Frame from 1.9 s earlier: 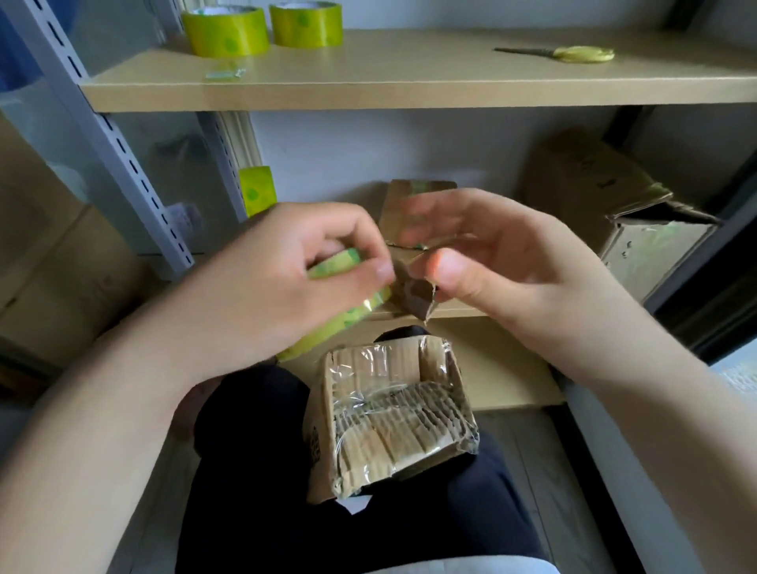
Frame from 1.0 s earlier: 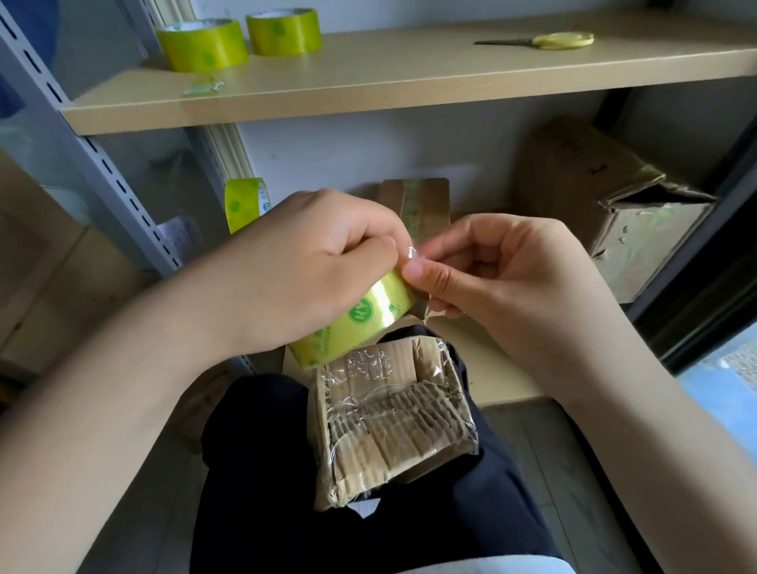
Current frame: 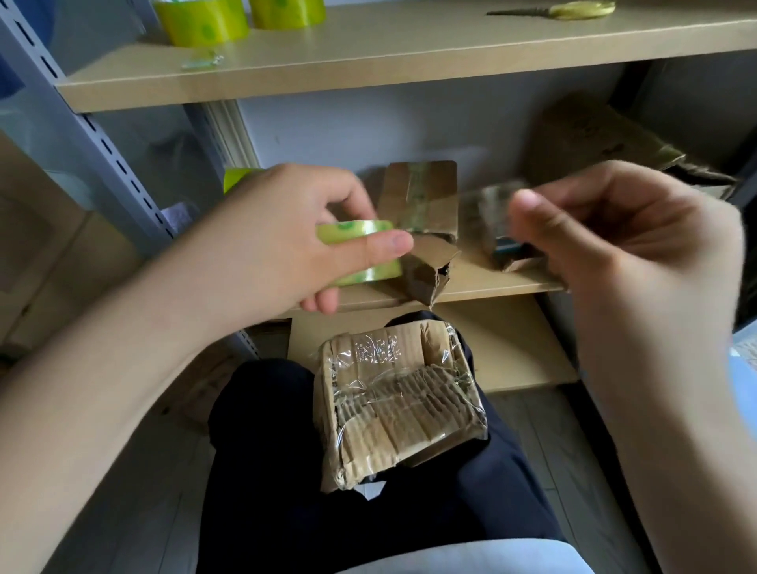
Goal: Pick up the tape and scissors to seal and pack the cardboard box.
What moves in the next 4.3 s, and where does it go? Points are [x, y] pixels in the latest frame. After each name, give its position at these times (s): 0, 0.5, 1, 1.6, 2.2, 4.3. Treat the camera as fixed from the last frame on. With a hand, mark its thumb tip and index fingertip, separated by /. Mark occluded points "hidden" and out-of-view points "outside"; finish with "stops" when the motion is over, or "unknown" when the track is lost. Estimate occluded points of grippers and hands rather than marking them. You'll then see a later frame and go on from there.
yellow-green tape roll: [355, 252] [256, 321] [292, 384] [271, 407] [273, 402] [132, 422]
long taped cardboard box: [400, 402] [400, 402] [396, 415] [405, 427] [225, 463] [225, 463]
yellow-handled scissors: [561, 11] [561, 11] [561, 11] [561, 11] hidden [186, 502]
left hand: [420, 235]/[381, 244] [344, 323]/[248, 314] [362, 381]/[259, 363] [356, 387]/[295, 386] [353, 367]/[333, 354] [217, 367]/[212, 388]
right hand: [518, 193]/[526, 216] [427, 343]/[445, 353] [416, 362]/[478, 331] [402, 344]/[407, 353] outside [146, 413]/outside

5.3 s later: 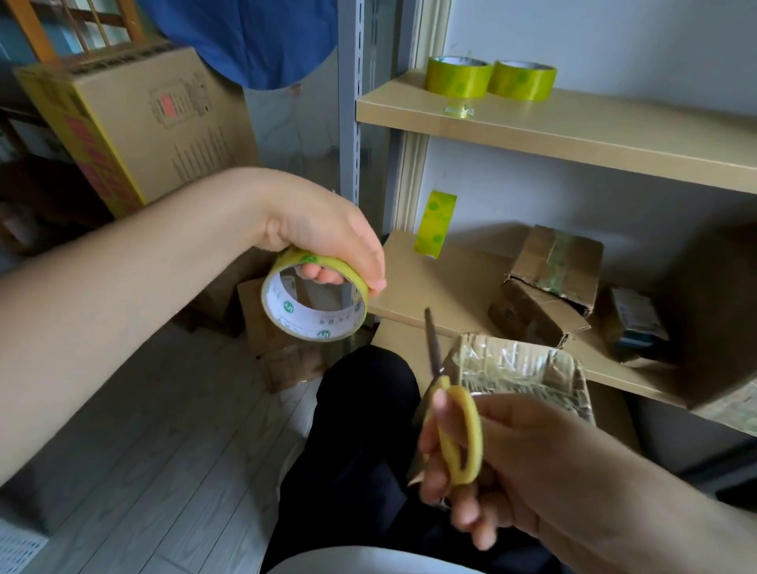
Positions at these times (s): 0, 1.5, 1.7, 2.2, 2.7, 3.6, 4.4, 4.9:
yellow-green tape roll: [315, 296] [417, 300] [441, 279] [455, 279] [455, 272] [487, 335] [381, 333] [455, 358]
long taped cardboard box: [515, 385] [574, 432] [521, 395] [517, 390] [494, 394] [507, 396] [464, 348] [500, 388]
yellow-handled scissors: [447, 402] [746, 145] stops
left hand: [382, 283]/[371, 294] [456, 257]/[456, 268] [479, 235]/[484, 245] [486, 234]/[490, 245] [482, 225]/[486, 236] [509, 292]/[515, 300] [422, 304]/[416, 315] [529, 318]/[502, 339]
right hand: [429, 417]/[414, 474] [506, 342]/[493, 339] [500, 287]/[485, 290] [547, 288]/[505, 277] [564, 298]/[547, 292] [602, 316]/[587, 336] [503, 341]/[476, 333] [543, 349]/[509, 323]

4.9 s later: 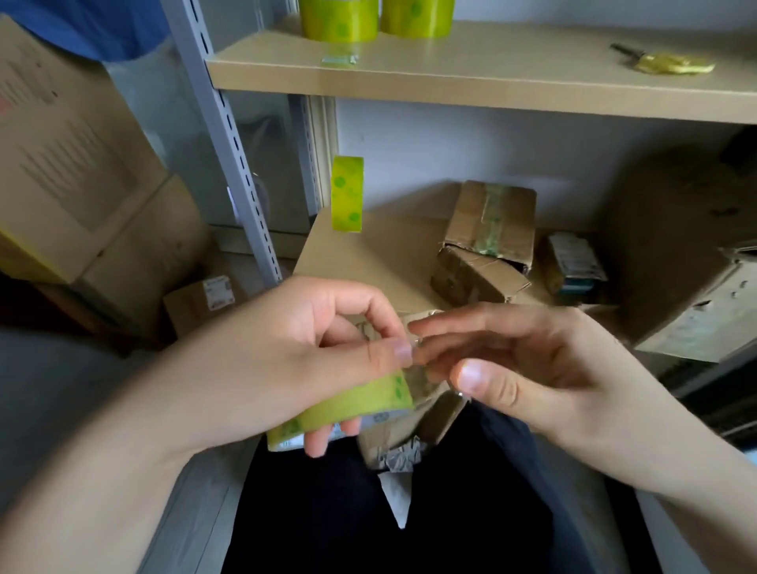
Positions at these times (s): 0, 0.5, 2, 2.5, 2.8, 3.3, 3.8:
yellow-green tape roll: [341, 408] [412, 376] [311, 419] [310, 430] [313, 431] [311, 429] [312, 423]
long taped cardboard box: [412, 414] [412, 414] [412, 414] [397, 406] [399, 396] [399, 391] [400, 387]
left hand: [428, 336]/[403, 364] [455, 329]/[452, 308] [350, 388]/[352, 402] [351, 389]/[354, 401] [352, 392]/[354, 404] [350, 391]/[353, 402] [351, 385]/[354, 388]
right hand: [450, 375]/[413, 338] [440, 291]/[447, 291] [473, 353]/[527, 315] [405, 407]/[394, 363] [405, 380]/[397, 360] [371, 386]/[360, 363] [443, 362]/[449, 308]

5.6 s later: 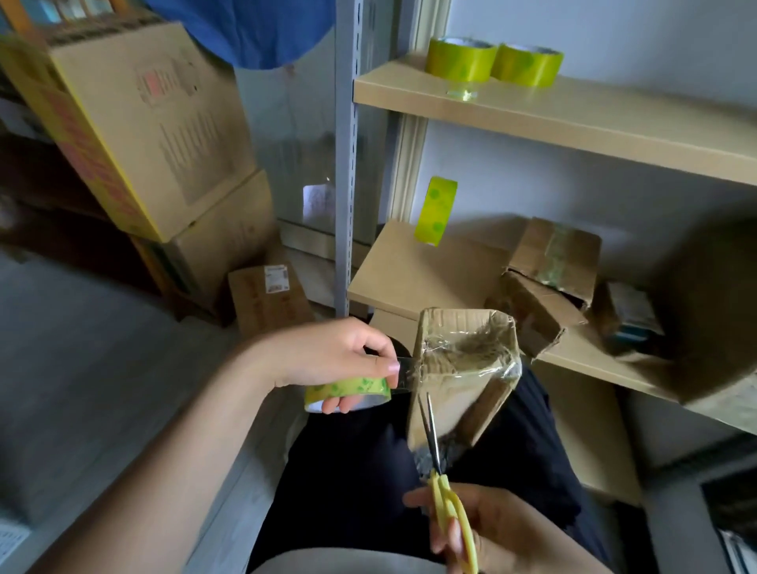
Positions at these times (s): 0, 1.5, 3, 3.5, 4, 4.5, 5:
yellow-green tape roll: [348, 392] [381, 368] [379, 379] [385, 376] [387, 349] [404, 328] [463, 371]
long taped cardboard box: [461, 376] [461, 376] [465, 406] [451, 472] [480, 456] [453, 424] [461, 441]
yellow-handled scissors: [442, 491] [725, 133] [739, 137] stops
left hand: [400, 360]/[390, 383] [405, 318]/[408, 339] [402, 333]/[413, 349] [410, 330]/[414, 351] [406, 301]/[412, 323] [430, 278]/[434, 302] [496, 351]/[489, 372]
right hand: outside/[390, 569] [743, 128]/[751, 140] [495, 366]/[504, 376] [445, 454]/[458, 426] [496, 417]/[493, 404] [451, 509]/[446, 482] [486, 354]/[485, 342]

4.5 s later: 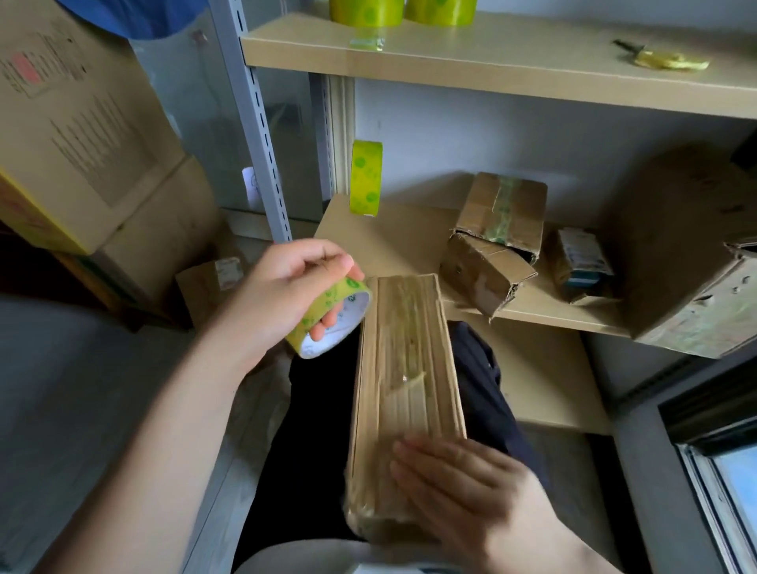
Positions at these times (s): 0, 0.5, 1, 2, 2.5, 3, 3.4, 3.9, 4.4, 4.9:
yellow-green tape roll: [330, 317] [397, 353] [381, 380] [248, 562] outside [252, 537] [270, 539] [259, 511] [265, 505] [255, 472]
long taped cardboard box: [406, 402] [415, 418] [415, 418] [415, 418] [415, 418] [415, 418] [415, 418] [393, 428] [402, 390] [423, 396]
left hand: [351, 258]/[358, 284] [429, 326]/[424, 350] [425, 365]/[435, 364] outside/[317, 517] outside/[358, 497] [302, 542]/[312, 510] [322, 549]/[326, 516] [304, 521]/[298, 504] [323, 510]/[318, 485] [337, 449]/[331, 439]
right hand: [399, 497]/[394, 468] [416, 333]/[417, 318] [426, 353]/[440, 362] [562, 549]/[555, 530] [537, 515]/[536, 519] [536, 517]/[542, 522] [519, 506]/[530, 531] [422, 550]/[421, 513] [392, 495]/[377, 453] [427, 403]/[391, 373]

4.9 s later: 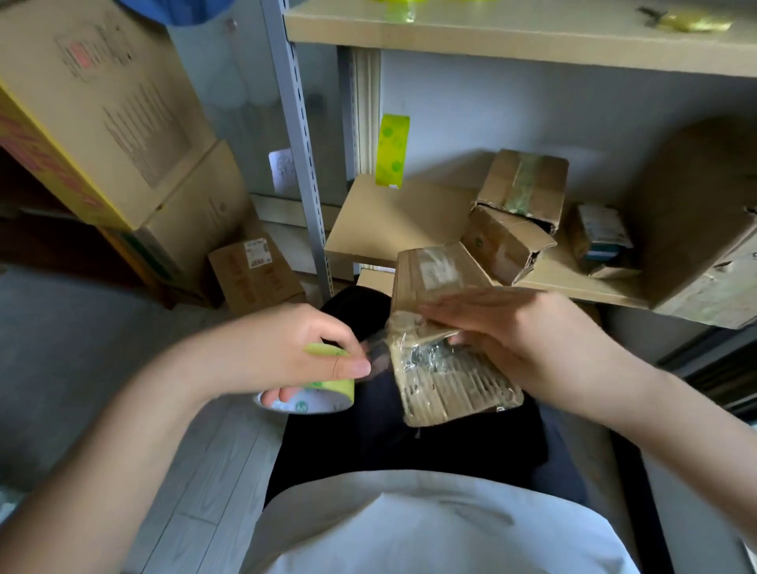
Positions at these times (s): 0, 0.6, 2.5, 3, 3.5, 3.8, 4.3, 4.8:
yellow-green tape roll: [307, 381] [384, 275] [476, 262] [476, 264] [443, 208] [466, 165] [474, 152] [472, 145]
long taped cardboard box: [447, 337] [517, 299] [531, 202] stops
yellow-handled scissors: [684, 20] [684, 20] hidden [577, 203] outside [685, 20] outside outside
left hand: [377, 362]/[369, 363] [457, 230]/[454, 247] [527, 217]/[520, 237] [521, 218]/[515, 236] [478, 159]/[477, 178] [491, 105]/[494, 131] [477, 113]/[498, 112] [493, 88]/[486, 87]
right hand: [453, 330]/[421, 307] [472, 188]/[445, 225] unknown

